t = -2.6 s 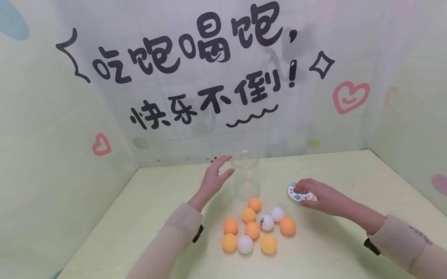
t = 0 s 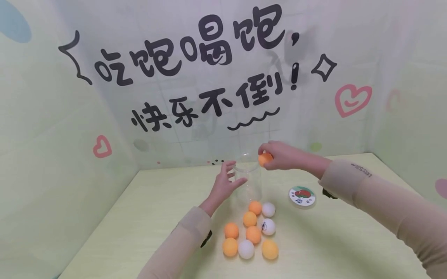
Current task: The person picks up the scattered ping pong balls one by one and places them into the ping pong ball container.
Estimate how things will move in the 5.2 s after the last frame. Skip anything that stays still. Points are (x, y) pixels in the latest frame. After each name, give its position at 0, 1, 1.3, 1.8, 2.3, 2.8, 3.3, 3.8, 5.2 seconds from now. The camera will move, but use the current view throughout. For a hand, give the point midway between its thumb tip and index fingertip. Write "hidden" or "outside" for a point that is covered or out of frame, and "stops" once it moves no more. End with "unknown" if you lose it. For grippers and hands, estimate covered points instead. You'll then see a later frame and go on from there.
orange ping pong ball: (265, 159) (248, 154) (248, 156) (246, 192) stops
white ping pong ball: (268, 209) (268, 209) (268, 209) (268, 209) (268, 209) (268, 209) (270, 207) (273, 204) (275, 175)
right hand: (257, 161) (239, 156) (239, 159) (241, 157) (257, 160) (257, 203) (259, 210) (262, 206) (266, 177)

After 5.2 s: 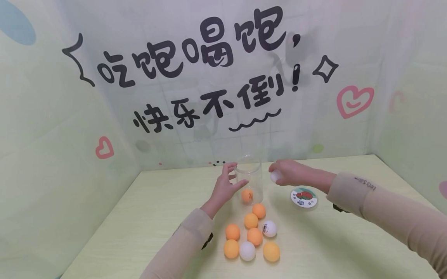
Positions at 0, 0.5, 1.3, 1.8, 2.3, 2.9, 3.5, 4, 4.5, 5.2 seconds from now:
white ping pong ball: (276, 177) (278, 162) (271, 148) (260, 150) (252, 156) (247, 158) (248, 158) (248, 185) stops
right hand: (267, 178) (269, 164) (261, 149) (251, 151) (243, 155) (238, 159) (239, 159) (247, 155) (252, 191) (258, 228)

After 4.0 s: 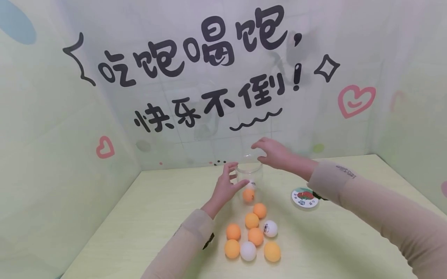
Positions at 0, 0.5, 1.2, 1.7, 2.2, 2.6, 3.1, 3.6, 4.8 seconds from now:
white ping pong ball with black logo: (270, 229) (270, 229) (271, 228) (272, 229) (273, 226) (275, 217) (277, 203) (274, 186) (258, 156)
right hand: (249, 154) (253, 191) (259, 227) (261, 230) (262, 226) (265, 218) (267, 205) (264, 190) (248, 158)

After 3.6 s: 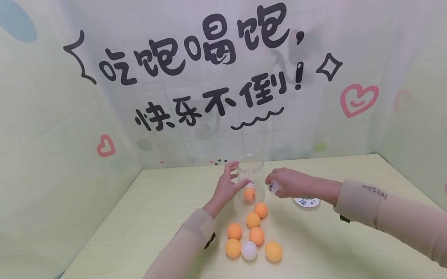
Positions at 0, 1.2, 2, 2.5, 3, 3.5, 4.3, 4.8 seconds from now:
white ping pong ball with black logo: (275, 186) (259, 155) (257, 184) stops
orange ping pong ball: (261, 210) (261, 210) (261, 210) (261, 210) (260, 209) (263, 210) (266, 205) (267, 193)
right hand: (265, 189) (249, 157) (245, 158) (248, 182) (252, 207) (255, 211) (259, 206) (258, 196)

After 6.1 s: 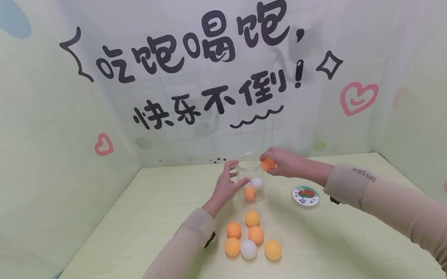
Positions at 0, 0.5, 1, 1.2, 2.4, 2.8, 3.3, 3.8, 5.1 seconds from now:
orange ping pong ball: (267, 164) (260, 155) (252, 155) (249, 155) (246, 184) stops
yellow-orange ping pong ball: (272, 250) (272, 250) (272, 250) (272, 250) (272, 250) (273, 248) (280, 251) (279, 240) (276, 205)
right hand: (258, 167) (250, 157) (242, 157) (240, 157) (251, 212) (260, 248) (272, 255) (271, 243) (265, 210)

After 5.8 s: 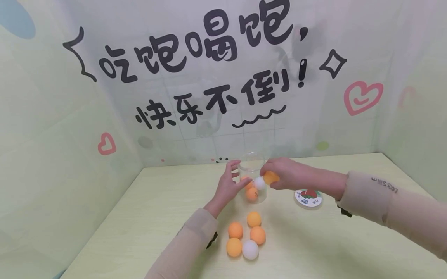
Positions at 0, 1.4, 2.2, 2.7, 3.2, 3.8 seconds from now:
yellow-orange ping pong ball: (271, 178) (254, 157) (256, 184) stops
right hand: (260, 182) (244, 158) (249, 159) (252, 160) (250, 167) (250, 167)

